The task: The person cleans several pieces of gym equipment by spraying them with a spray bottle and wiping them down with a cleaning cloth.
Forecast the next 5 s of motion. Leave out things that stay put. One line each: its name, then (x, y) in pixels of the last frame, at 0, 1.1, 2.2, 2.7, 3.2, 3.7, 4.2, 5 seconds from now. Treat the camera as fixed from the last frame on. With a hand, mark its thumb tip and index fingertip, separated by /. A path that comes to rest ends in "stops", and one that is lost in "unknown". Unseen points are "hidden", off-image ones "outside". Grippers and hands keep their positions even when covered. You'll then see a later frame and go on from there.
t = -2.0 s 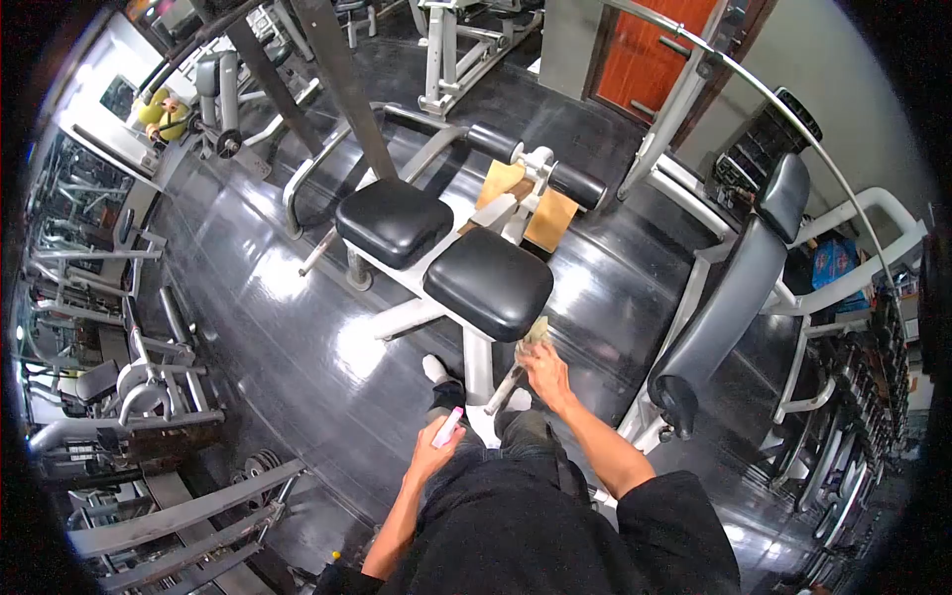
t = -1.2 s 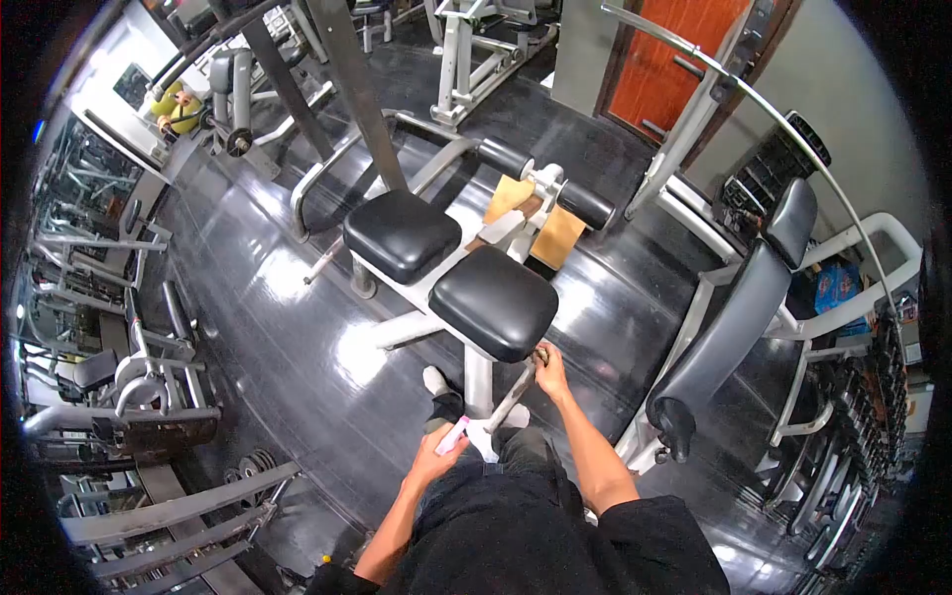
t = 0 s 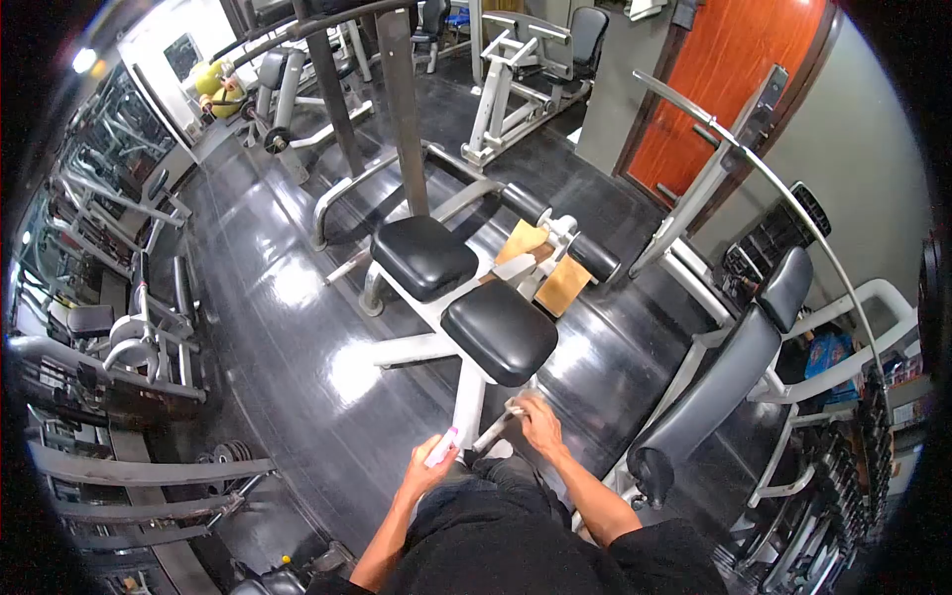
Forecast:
spray bottle with pink nozzle: (440, 449) (513, 399) (541, 325) (547, 308) (551, 285) (546, 302) (543, 296) (541, 306)
beige cleaning cloth: (522, 403) (595, 391) (627, 302) (625, 265) (587, 239) (500, 267) (493, 274) (524, 253)
left hand: (457, 449)/(450, 448) (534, 393)/(528, 391) (535, 298)/(524, 301) (545, 287)/(539, 297) (553, 274)/(550, 280) (549, 294)/(546, 295) (549, 289)/(544, 291) (546, 299)/(541, 299)
right hand: (526, 416)/(517, 400) (608, 382)/(605, 370) (634, 290)/(627, 286) (629, 257)/(622, 255) (591, 231)/(583, 236) (513, 280)/(496, 276) (517, 281)/(501, 279) (525, 268)/(513, 258)

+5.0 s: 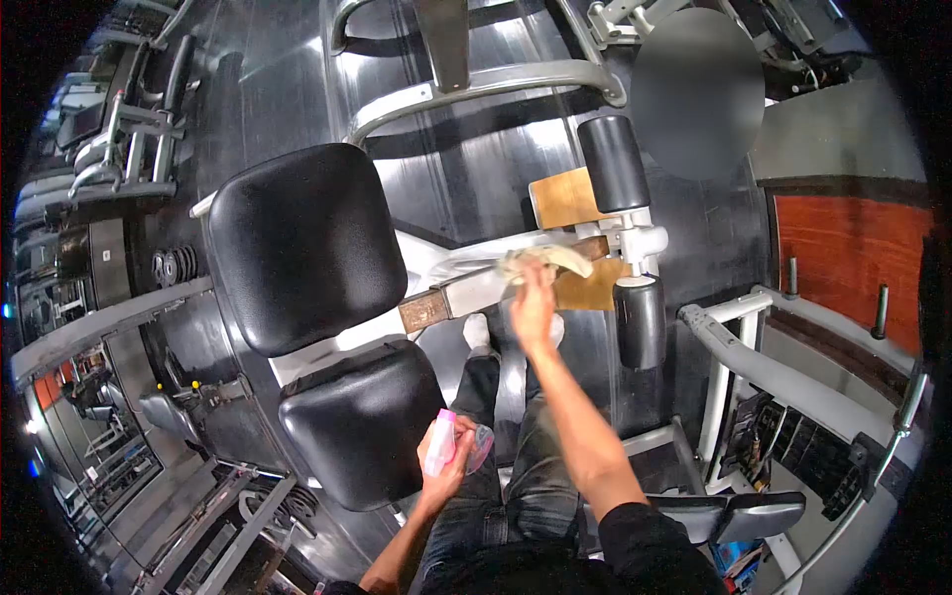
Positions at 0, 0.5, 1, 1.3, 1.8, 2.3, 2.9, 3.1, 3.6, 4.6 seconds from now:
beige cleaning cloth: (541, 265) (566, 269) (469, 324) (546, 290) (461, 335) (429, 274) (507, 249) (540, 243) (448, 278) (522, 249)
right hand: (524, 289)/(517, 263) (549, 283)/(560, 265) (483, 319)/(477, 310) (546, 283)/(547, 275) (479, 323)/(471, 315) (433, 274)/(436, 269) (527, 251)/(522, 246) (544, 246)/(543, 234) (465, 278)/(456, 268) (515, 277)/(508, 259)

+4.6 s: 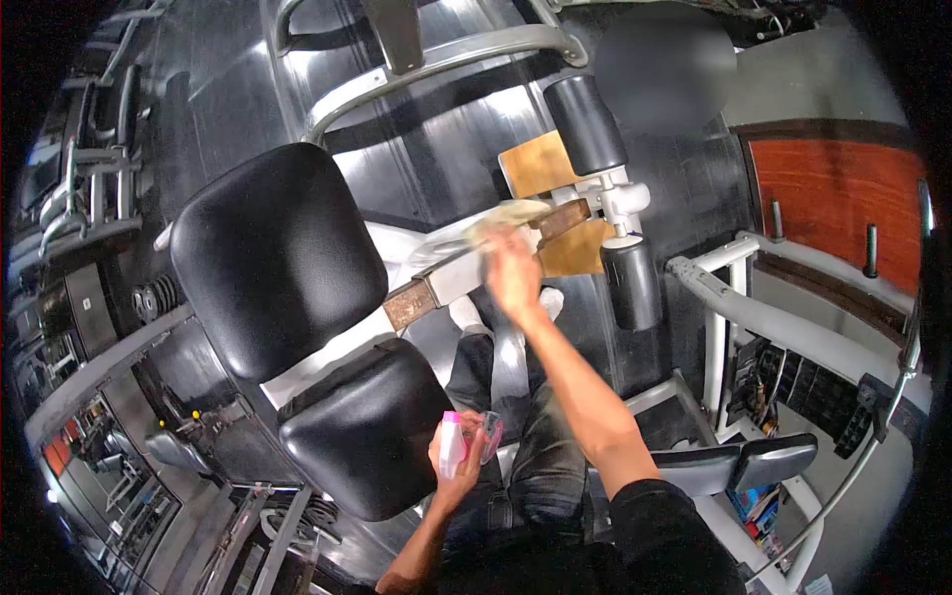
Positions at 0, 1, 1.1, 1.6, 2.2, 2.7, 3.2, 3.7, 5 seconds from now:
spray bottle with pink nozzle: (458, 442) (486, 410) (503, 399) (572, 299) (616, 311) (607, 337) (595, 318) (586, 323) (598, 325)
beige cleaning cloth: (503, 225) (529, 230) (532, 237) (638, 295) (713, 339) (631, 223) (671, 315) (647, 253) (673, 285)
left hand: (480, 429)/(474, 425) (508, 399)/(503, 401) (522, 389)/(515, 388) (590, 305)/(580, 300) (633, 317)/(616, 306) (621, 342)/(608, 336) (609, 323)/(599, 318) (601, 328)/(589, 322) (615, 330)/(602, 326)
right hand: (499, 255)/(490, 236) (521, 268)/(513, 250) (527, 272)/(519, 253) (647, 310)/(649, 302) (723, 353)/(720, 345) (636, 271)/(625, 254) (679, 315)/(678, 309) (655, 282)/(645, 266) (673, 282)/(674, 276)

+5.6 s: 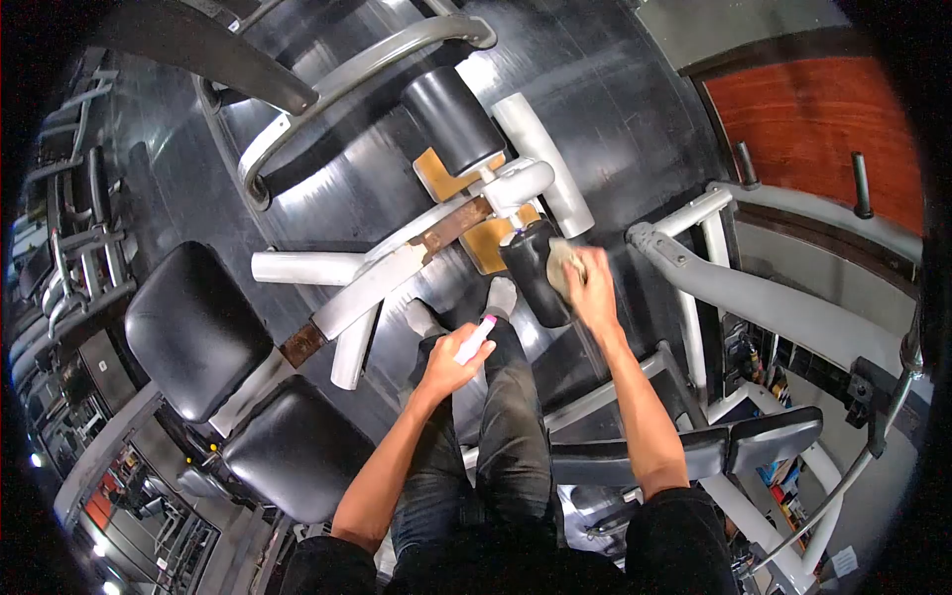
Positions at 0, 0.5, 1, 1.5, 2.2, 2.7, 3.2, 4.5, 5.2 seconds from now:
spray bottle with pink nozzle: (474, 341) (467, 338) (484, 339) (527, 303) (491, 333) (529, 320) (491, 339) (507, 330) (516, 328)
beige cleaning cloth: (562, 266) (570, 296) (559, 197) (628, 325) (567, 254) (600, 240) (566, 279) (582, 312) (589, 312)
left hand: (493, 346)/(481, 341) (486, 340)/(476, 337) (501, 342)/(491, 340) (543, 305)/(549, 279) (508, 331)/(516, 301) (551, 329)/(562, 298) (505, 340)/(519, 308) (533, 337)/(538, 315) (531, 338)/(562, 311)
right hand: (568, 266)/(572, 253) (573, 331)/(562, 317) (551, 231)/(553, 215) (618, 313)/(617, 301) (565, 295)/(559, 278) (599, 251)/(606, 236) (572, 320)/(564, 305) (594, 319)/(595, 300) (602, 332)/(589, 314)

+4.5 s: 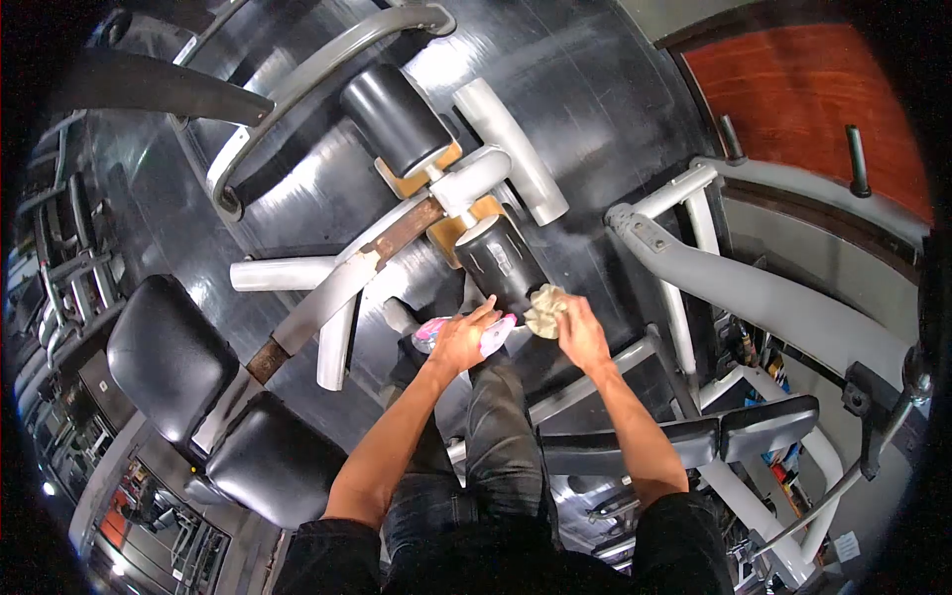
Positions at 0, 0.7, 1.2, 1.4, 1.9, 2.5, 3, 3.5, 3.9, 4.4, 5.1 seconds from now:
spray bottle with pink nozzle: (467, 333) (476, 331) (463, 342) (461, 342) (466, 324) (417, 261) (413, 267) (382, 280) stops
beige cleaning cloth: (546, 311) (554, 310) (488, 230) (511, 252) (581, 317) (559, 250) (459, 183) (486, 157) (472, 172) (468, 176) (507, 150)
left hand: (494, 339)/(499, 316) (493, 340)/(523, 310) (482, 349)/(500, 318) (486, 348)/(500, 318) (478, 327)/(476, 308) (433, 258)/(428, 257) (431, 262)/(427, 260) (399, 275)/(396, 271) (400, 281)/(397, 278) (399, 285)/(395, 281) (397, 278)/(395, 273)
right hand: (559, 317)/(560, 296) (569, 330)/(554, 312) (504, 242)/(495, 224) (523, 280)/(508, 261) (588, 322)/(591, 306) (570, 250)/(575, 235) (464, 217)/(454, 195) (481, 162)/(494, 145) (478, 198)/(483, 175) (473, 198)/(478, 175) (505, 145)/(514, 138)

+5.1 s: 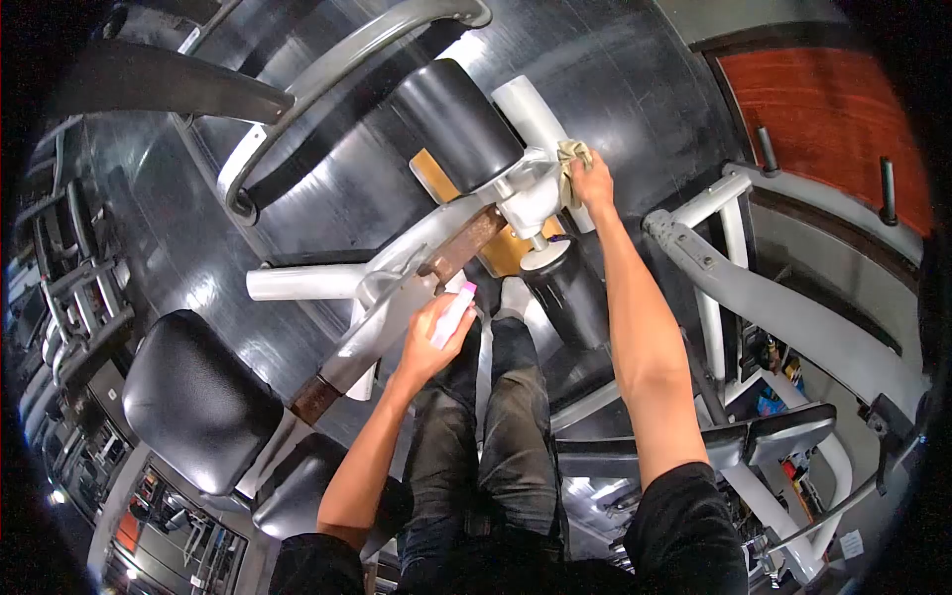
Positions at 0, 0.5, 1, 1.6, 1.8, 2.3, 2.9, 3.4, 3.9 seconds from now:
spray bottle with pink nozzle: (452, 317) (449, 311) (444, 298) (389, 237) (384, 218) (426, 274) (423, 298) (432, 300) (429, 304)
beige cleaning cloth: (573, 164) (571, 162) (545, 193) (574, 184) (577, 179) (408, 74) (409, 85) (487, 160) (458, 56)
left hand: (471, 311)/(468, 305) (468, 305)/(465, 300) (465, 292)/(460, 285) (405, 225)/(397, 233) (403, 203)/(392, 212) (442, 269)/(432, 264) (440, 289)/(432, 281) (450, 292)/(442, 285) (447, 296)/(440, 289)
right hand: (571, 159)/(579, 150) (571, 154)/(576, 139) (551, 211)/(545, 185) (578, 182)/(590, 169) (582, 167)/(590, 157) (428, 98)/(405, 79) (410, 76)/(401, 53) (498, 187)/(495, 154) (461, 56)/(472, 45)

